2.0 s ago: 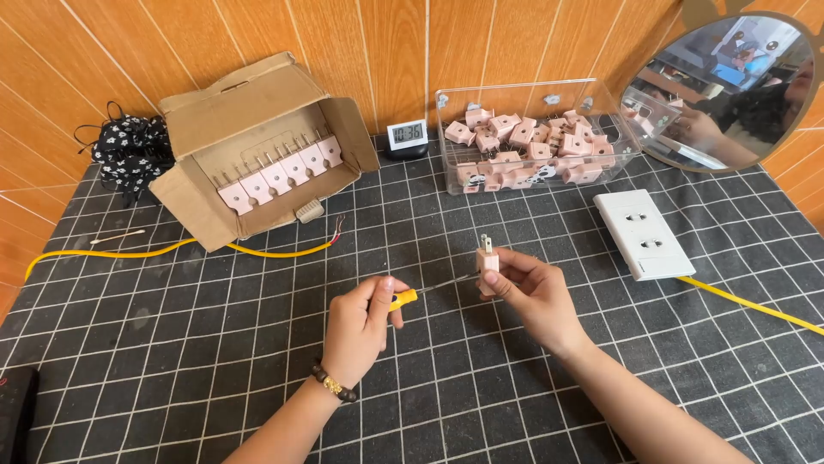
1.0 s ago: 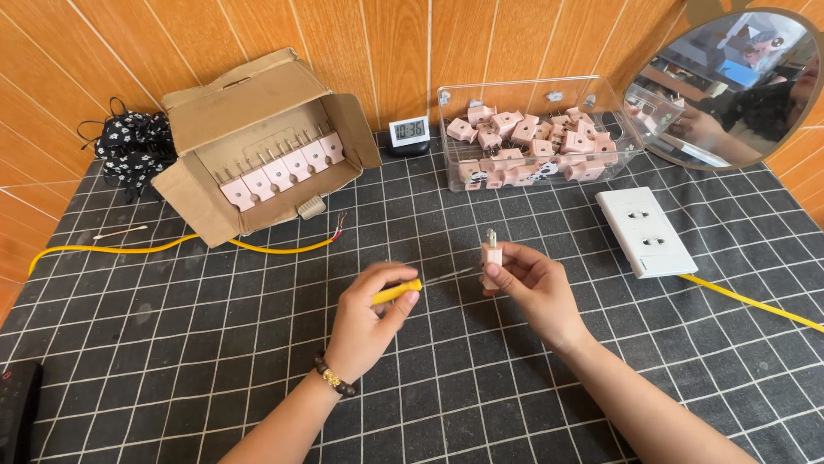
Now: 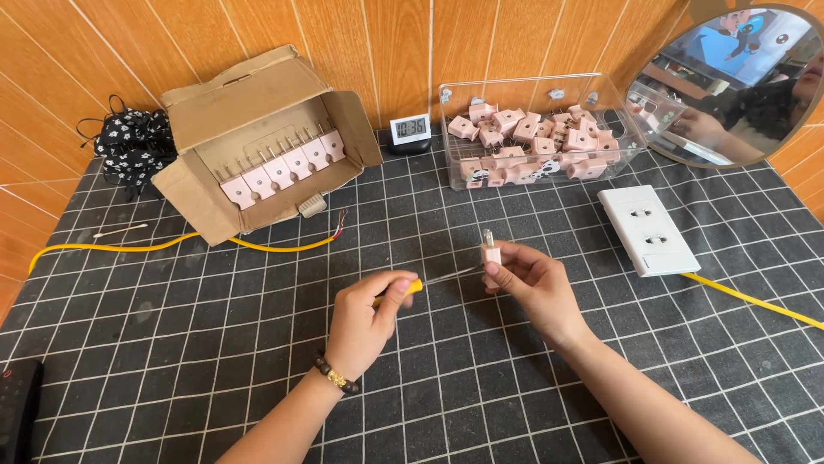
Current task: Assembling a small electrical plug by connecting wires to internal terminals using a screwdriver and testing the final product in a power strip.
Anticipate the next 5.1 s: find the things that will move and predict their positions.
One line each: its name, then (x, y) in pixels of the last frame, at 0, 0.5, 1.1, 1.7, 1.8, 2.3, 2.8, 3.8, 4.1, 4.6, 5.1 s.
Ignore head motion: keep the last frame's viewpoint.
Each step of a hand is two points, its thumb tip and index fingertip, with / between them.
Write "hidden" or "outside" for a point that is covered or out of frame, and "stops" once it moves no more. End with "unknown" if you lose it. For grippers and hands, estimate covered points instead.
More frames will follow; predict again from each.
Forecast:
pink plug casing half: (488, 266) (496, 261) (486, 265) (493, 256) (492, 256) (498, 249) (507, 260) (494, 263) stops
left hand: (403, 279)/(415, 276) (409, 286)/(415, 274) (422, 293)/(429, 288) (416, 289)/(425, 284) (412, 286)/(421, 278) (407, 283)/(413, 266) (409, 294)/(424, 287) (417, 295)/(422, 274) (401, 283)/(413, 287) (417, 291)/(417, 266) (421, 296)/(416, 271)
right hand: (484, 268)/(485, 246) (490, 264)/(494, 247) (481, 274)/(496, 260) (489, 260)/(498, 251) (490, 261)/(498, 255) (507, 251)/(499, 239) (522, 246)/(482, 242) (500, 265)/(487, 248) (494, 268)/(486, 242) (495, 262)/(488, 239) (497, 259)/(500, 240)

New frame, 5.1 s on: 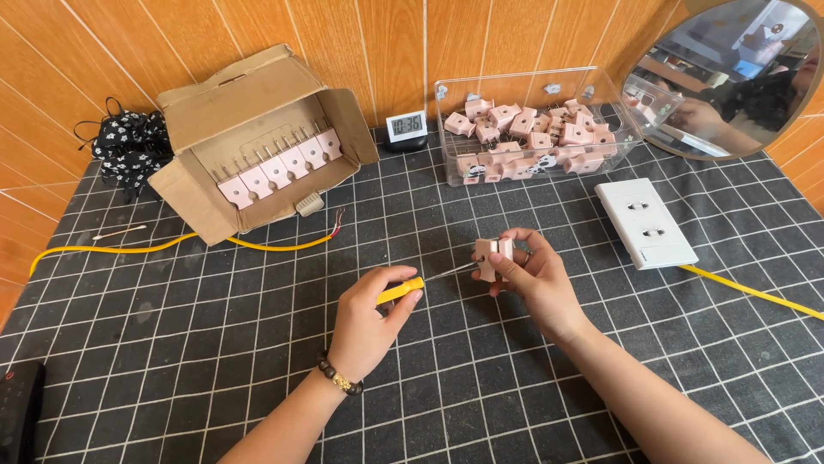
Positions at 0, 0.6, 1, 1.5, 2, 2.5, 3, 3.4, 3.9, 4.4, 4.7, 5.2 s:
pink plug casing half: (485, 259) (492, 252) (516, 227) (525, 233) stops
pink plug casing half: (503, 253) (505, 252) (531, 235) (553, 208) (547, 232) stops
metal plug prong: hidden hidden (505, 269) (505, 269) (505, 269) (505, 269) (506, 266) (504, 264) (496, 252) stops
left hand: (419, 292)/(414, 268) (409, 285)/(404, 266) (409, 285)/(404, 267) (410, 287)/(405, 269) (411, 290)/(406, 270) (412, 289)/(407, 271) (413, 290)/(408, 271) (412, 289)/(408, 271) (415, 289)/(410, 271) (415, 293)/(416, 277) (416, 293)/(419, 279) (413, 292)/(429, 281)
right hand: (494, 255)/(496, 236) (487, 269)/(500, 234) (513, 251)/(527, 219) (545, 215)/(553, 198) (518, 239)/(532, 218) (516, 246)/(517, 231) (513, 278)/(510, 265) (503, 270)/(498, 261) (496, 258)/(491, 247) (502, 250)/(493, 243) (500, 254)/(491, 247) (498, 256)/(494, 252)

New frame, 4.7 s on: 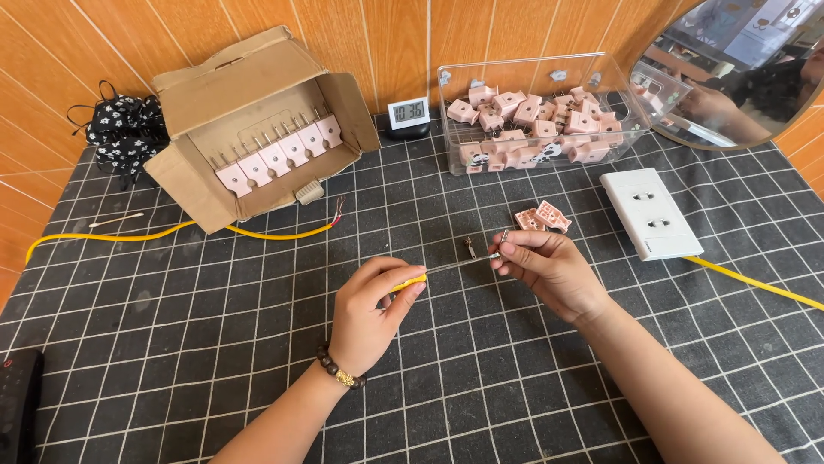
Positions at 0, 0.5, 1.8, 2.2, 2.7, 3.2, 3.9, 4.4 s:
left hand: (420, 283)/(424, 270) (417, 282)/(433, 272) (406, 270)/(418, 275) (402, 269)/(416, 275) (405, 270)/(414, 277) (396, 265)/(406, 264) stops
right hand: (505, 245)/(496, 238) (503, 247)/(499, 243) (497, 253)/(494, 247) (495, 253)/(492, 247) (494, 253)/(491, 247) (502, 255)/(501, 245) (482, 282)/(471, 267) (481, 290)/(482, 287)

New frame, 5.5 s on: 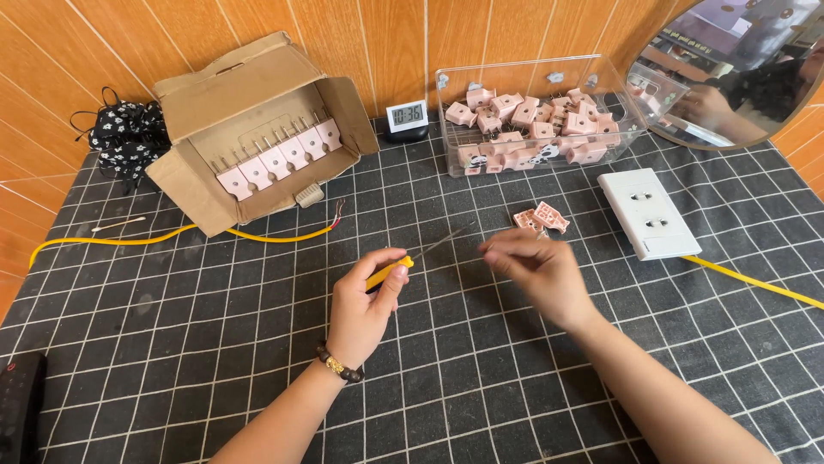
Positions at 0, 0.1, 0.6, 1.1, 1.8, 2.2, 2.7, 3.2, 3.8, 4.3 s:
yellow-handled screwdriver: (407, 262) (410, 262) (414, 271) (421, 274) (419, 277) (418, 276) (419, 273) (392, 258) (402, 272) (402, 272)
metal plug prong: (485, 250) (499, 240) (498, 242) (498, 248) (493, 250) (492, 250) (495, 248) (498, 243) (490, 245) (489, 246)
left hand: (401, 268)/(403, 255) (405, 270)/(409, 255) (409, 277)/(416, 264) (407, 278)/(425, 265) (418, 277)/(419, 265) (419, 278)/(421, 266) (417, 280)/(419, 261) (392, 261)/(392, 252) (370, 259)/(354, 241) (347, 262)/(340, 241)
right hand: (483, 260)/(480, 255) (503, 238)/(496, 235) (505, 236)/(496, 233) (500, 247)/(497, 242) (494, 251)/(489, 247) (495, 251)/(490, 247) (495, 250)/(491, 244) (500, 240)/(497, 236) (493, 250)/(487, 245) (491, 251)/(486, 246)

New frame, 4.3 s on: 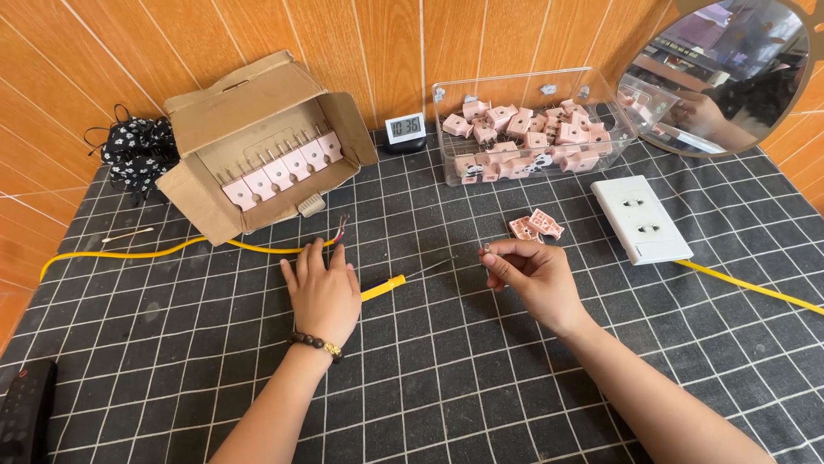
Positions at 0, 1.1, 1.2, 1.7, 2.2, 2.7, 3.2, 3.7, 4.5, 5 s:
metal plug prong: (485, 254) (461, 292) (462, 287) (489, 256) (483, 264) (480, 270) (480, 272) (479, 275) (478, 274) (480, 267)
yellow electrical cable: (189, 242) (207, 286) (210, 286) (208, 288) (208, 288) (208, 288) (211, 286) (212, 287) stops
left hand: (348, 270)/(342, 250) (435, 313)/(438, 312) (438, 313)/(442, 302) (433, 308)/(438, 301) (438, 316)/(443, 307) (438, 320)/(444, 311) (439, 321)/(445, 311) (439, 323)/(447, 314) (435, 323)/(449, 313) (434, 318)/(447, 307)
right hand: (487, 258)/(482, 253) (461, 303)/(450, 299) (462, 298)/(451, 296) (491, 263)/(483, 257) (490, 265)/(480, 257) (486, 270)/(477, 263) (489, 273)/(480, 260) (486, 274)/(478, 263) (484, 272)/(476, 262) (486, 264)/(479, 254)

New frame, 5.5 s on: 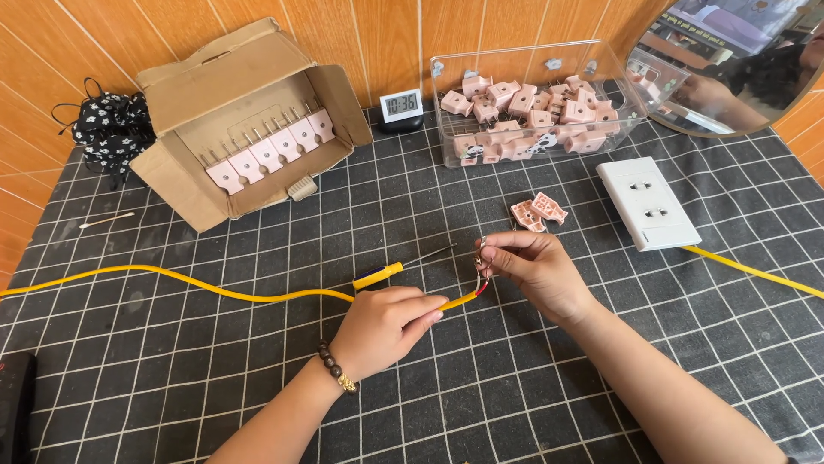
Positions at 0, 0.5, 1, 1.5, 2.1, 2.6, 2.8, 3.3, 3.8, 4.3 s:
yellow-handled screwdriver: (397, 267) (397, 267) (398, 264) (406, 273) (408, 277) (414, 268) (411, 276) (406, 262) (390, 268) (390, 268)
metal plug prong: (512, 223) (512, 223) (512, 223) (512, 223) (512, 223) (512, 223) (512, 223) (512, 223) (512, 223) (494, 254)
metal plug prong: (480, 255) (479, 258) (476, 262) (485, 247) (485, 247) (488, 246) (487, 247) (490, 245) (488, 245) (471, 230)
left hand: (435, 311)/(449, 301) (437, 315)/(448, 309) (389, 273)/(401, 254) (399, 269)/(406, 271) (400, 272)/(408, 273) (401, 274)/(419, 272) (396, 271)/(406, 269) (396, 267)/(405, 256) (431, 302)/(436, 295) (426, 297)/(438, 284)
right hand: (485, 251)/(477, 241) (482, 254)/(474, 252) (475, 258)/(469, 258) (487, 245)/(481, 244) (487, 245)/(482, 244) (487, 242)/(484, 241) (487, 242)/(483, 241) (489, 239)/(484, 239) (494, 238)/(485, 238) (497, 262)/(496, 253)

